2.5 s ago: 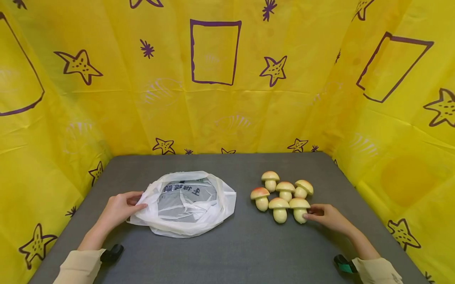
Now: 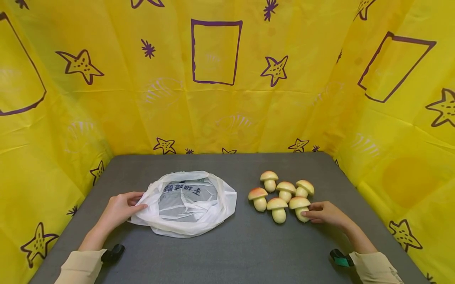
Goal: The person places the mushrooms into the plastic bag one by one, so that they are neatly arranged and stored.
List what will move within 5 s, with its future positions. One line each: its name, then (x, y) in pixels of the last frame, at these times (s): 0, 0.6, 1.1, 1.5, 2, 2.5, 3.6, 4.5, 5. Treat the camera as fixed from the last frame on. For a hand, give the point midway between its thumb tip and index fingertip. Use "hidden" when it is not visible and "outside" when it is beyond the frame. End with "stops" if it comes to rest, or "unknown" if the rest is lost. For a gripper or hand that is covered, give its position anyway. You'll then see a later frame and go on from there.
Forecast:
cream toy mushroom: (300, 208) (303, 205) (298, 201) (292, 198) (284, 194) (275, 191) (253, 185) (234, 183) (223, 182)
right hand: (305, 213) (307, 210) (302, 208) (296, 206) (287, 201) (277, 198) (254, 192) (234, 190) (223, 189)

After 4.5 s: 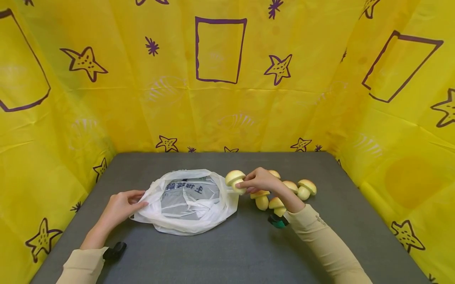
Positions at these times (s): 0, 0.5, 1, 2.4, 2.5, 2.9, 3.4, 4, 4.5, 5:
cream toy mushroom: (237, 181) (226, 181) (216, 179) (192, 178) (190, 178) (186, 179) (181, 181) (180, 183) stops
right hand: (237, 188) (225, 187) (215, 186) (190, 185) (189, 185) (185, 185) (180, 187) (178, 188) stops

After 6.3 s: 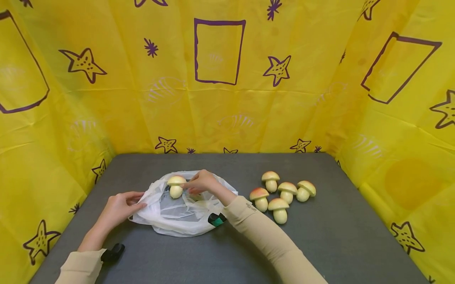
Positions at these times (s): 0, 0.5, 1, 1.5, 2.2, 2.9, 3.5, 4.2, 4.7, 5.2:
right hand: (181, 188) (186, 184) (197, 180) (213, 178) (238, 182) (258, 186) (274, 189) (284, 197) (286, 206) (284, 216)

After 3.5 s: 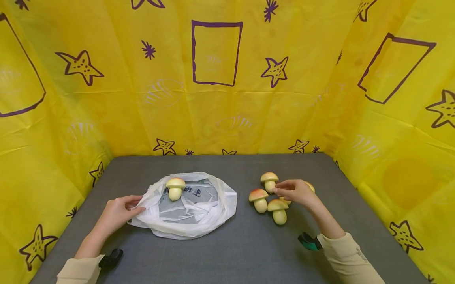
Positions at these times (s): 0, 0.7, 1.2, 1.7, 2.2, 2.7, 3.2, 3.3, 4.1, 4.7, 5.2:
cream toy mushroom: (279, 211) (279, 211) (279, 211) (279, 211) (277, 209) (277, 210) (277, 210) (277, 210) (281, 203) (276, 198) (270, 194)
right hand: (273, 190) (283, 198) (285, 206) (284, 217) (281, 219) (279, 220) (279, 220) (279, 220) (282, 213) (279, 209) (272, 204)

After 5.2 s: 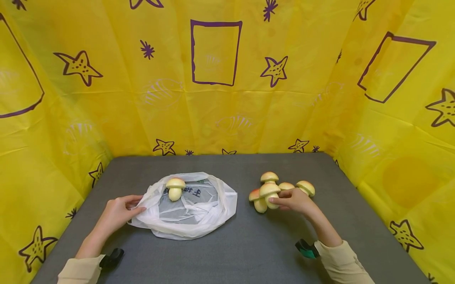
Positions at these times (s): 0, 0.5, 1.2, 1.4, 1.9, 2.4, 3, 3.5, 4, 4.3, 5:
cream toy mushroom: (270, 195) (264, 191) (255, 189) (252, 188) (245, 187) (239, 184) (230, 181) (221, 180) (211, 180) (205, 179) (200, 179)
right hand: (272, 203) (265, 199) (256, 198) (253, 197) (247, 196) (239, 192) (230, 187) (220, 187) (209, 186) (203, 186) (197, 187)

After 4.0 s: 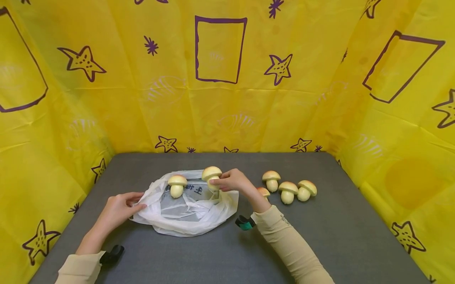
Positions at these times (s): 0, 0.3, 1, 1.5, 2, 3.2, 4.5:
cream toy mushroom: (213, 177) (207, 177) (202, 177) (200, 179) (199, 181) (195, 184) (195, 185)
right hand: (211, 183) (205, 183) (199, 185) (198, 185) (197, 186) (193, 191) (199, 187)

